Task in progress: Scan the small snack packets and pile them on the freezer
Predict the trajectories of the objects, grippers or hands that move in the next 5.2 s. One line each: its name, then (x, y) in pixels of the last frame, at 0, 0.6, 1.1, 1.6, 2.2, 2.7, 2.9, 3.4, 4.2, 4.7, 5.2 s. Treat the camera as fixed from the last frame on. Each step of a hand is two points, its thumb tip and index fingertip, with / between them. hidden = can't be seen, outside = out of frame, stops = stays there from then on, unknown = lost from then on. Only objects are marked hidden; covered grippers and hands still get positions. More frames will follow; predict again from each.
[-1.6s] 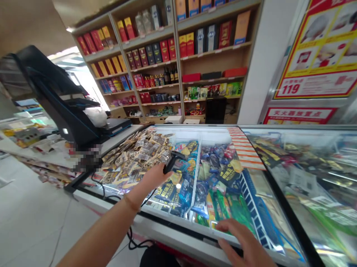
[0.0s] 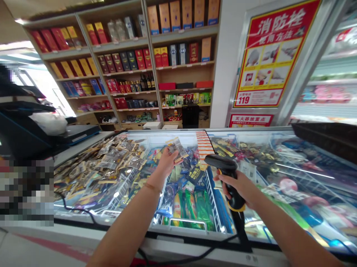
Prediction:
black and yellow barcode scanner: (229, 178) (214, 178) (212, 177) (248, 177) (319, 189) (266, 175) (236, 169) (216, 172) (214, 174) (215, 174) (211, 174)
small tan snack packet: (177, 149) (176, 150) (176, 149) (200, 150) (248, 153) hidden hidden hidden hidden hidden hidden
small tan snack packet: hidden hidden hidden hidden hidden hidden hidden (139, 158) (175, 163) (179, 153) (176, 152)
left hand: (180, 151)/(174, 148) (178, 154)/(176, 154) (178, 154)/(177, 153) (199, 151)/(197, 152) (252, 156)/(247, 157) unknown
right hand: (218, 175)/(217, 175) (202, 180)/(205, 183) (202, 181)/(206, 185) (239, 169)/(243, 175) (312, 177)/(318, 186) (256, 169)/(258, 172) (224, 165)/(224, 167) (200, 168)/(203, 173) (200, 171)/(203, 174) (202, 170)/(204, 172) (198, 177)/(204, 182)

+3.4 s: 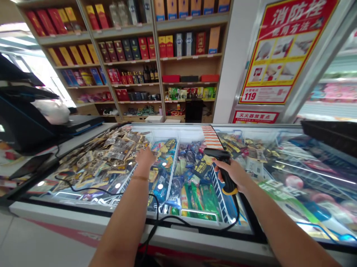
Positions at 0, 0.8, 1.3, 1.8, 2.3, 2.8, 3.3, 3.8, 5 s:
black and yellow barcode scanner: (223, 166) (222, 168) (225, 168) (219, 167) (219, 167) (265, 167) (345, 187) (269, 165) (222, 167)
small tan snack packet: (146, 149) (184, 155) (188, 145) (185, 145) (186, 143) (209, 145) (249, 150) hidden hidden
left hand: (154, 156)/(149, 151) (177, 161)/(178, 151) (186, 151)/(182, 142) (186, 145)/(180, 139) (186, 145)/(181, 140) (208, 144)/(202, 142) (249, 148)/(241, 145) unknown
right hand: (213, 160)/(215, 165) (213, 163)/(215, 167) (216, 163)/(216, 165) (211, 170)/(216, 175) (211, 171)/(218, 176) (251, 161)/(257, 168) (322, 176)/(329, 184) (256, 159)/(257, 163) (213, 165)/(216, 170)

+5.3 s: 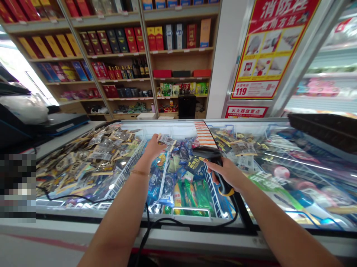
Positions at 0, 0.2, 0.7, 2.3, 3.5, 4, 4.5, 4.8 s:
black and yellow barcode scanner: (213, 162) (213, 162) (211, 161) (292, 163) (216, 161) stops
small tan snack packet: (166, 142) (172, 141) (176, 139) hidden hidden hidden hidden hidden
small tan snack packet: hidden hidden hidden hidden hidden (128, 136) (172, 136) (178, 138)
left hand: (166, 147)/(163, 139) (173, 144)/(167, 140) (176, 139)/(173, 136) (209, 133)/(202, 127) (115, 157)/(107, 147) (133, 138)/(128, 143) (175, 139)/(172, 136) (179, 140)/(177, 138)
right hand: (204, 162)/(208, 166) (204, 163)/(207, 165) (204, 166)/(210, 172) (278, 155)/(277, 159) (206, 157)/(211, 162) (207, 157)/(211, 162) (209, 161)/(213, 166) (208, 164)/(214, 169)

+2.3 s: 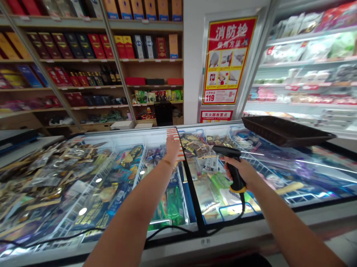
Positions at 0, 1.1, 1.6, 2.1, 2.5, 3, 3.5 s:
black and yellow barcode scanner: (232, 164) (174, 171) (175, 171) (175, 170) (173, 170) (175, 170) (227, 159)
small tan snack packet: hidden hidden (82, 155) (136, 149) (143, 150) (144, 150) (186, 143)
left hand: (175, 142)/(169, 137) (66, 182)/(57, 171) (90, 157)/(82, 163) (139, 152)/(137, 149) (144, 153)/(142, 150) (146, 153)/(144, 150) (189, 145)/(186, 144)
right hand: (222, 159)/(224, 161) (165, 168)/(171, 172) (164, 169)/(170, 172) (166, 173)/(172, 176) (166, 175)/(172, 180) (168, 173)/(174, 177) (217, 156)/(222, 161)

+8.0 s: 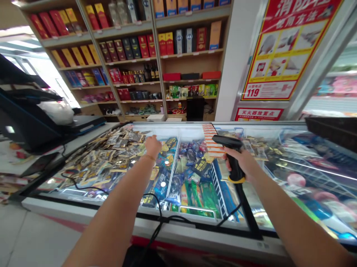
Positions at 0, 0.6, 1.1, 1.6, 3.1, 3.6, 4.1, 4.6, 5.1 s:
black and yellow barcode scanner: (232, 154) (220, 159) (221, 160) (220, 159) (324, 173) (267, 161) (226, 158) (226, 161) (228, 163)
small tan snack packet: hidden hidden (152, 130) (184, 136) (247, 139) hidden hidden hidden hidden
small tan snack packet: hidden hidden hidden hidden hidden hidden hidden (160, 143) (180, 146)
left hand: (160, 143)/(158, 137) (139, 137)/(135, 139) (153, 133)/(149, 132) (185, 139)/(181, 135) (250, 141)/(246, 140) (194, 140)/(190, 135) unknown
right hand: (223, 149)/(223, 152) (211, 157)/(212, 160) (212, 157)/(214, 161) (213, 161)/(218, 168) (305, 164)/(307, 169) (255, 155)/(255, 159) (217, 152)/(220, 158) (216, 156)/(219, 162) (218, 158)/(221, 164)

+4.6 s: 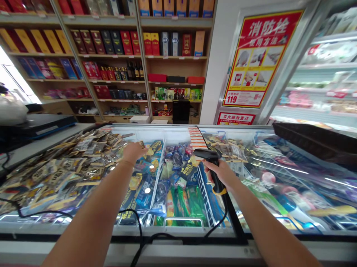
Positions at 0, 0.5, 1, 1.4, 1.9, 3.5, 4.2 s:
black and yellow barcode scanner: (213, 166) (215, 168) (207, 167) (207, 167) (220, 165) (206, 162) (209, 166)
small tan snack packet: (143, 148) (166, 150) (167, 144) (171, 145) (177, 146) hidden hidden
left hand: (148, 149)/(140, 148) (164, 155)/(163, 151) (167, 147)/(163, 142) (171, 148)/(168, 142) (178, 147)/(174, 142) unknown
right hand: (202, 162)/(206, 167) (204, 164)/(208, 169) (199, 170)/(204, 174) (200, 170)/(205, 177) (212, 163)/(216, 168) (196, 158)/(200, 162) (200, 164)/(205, 169)

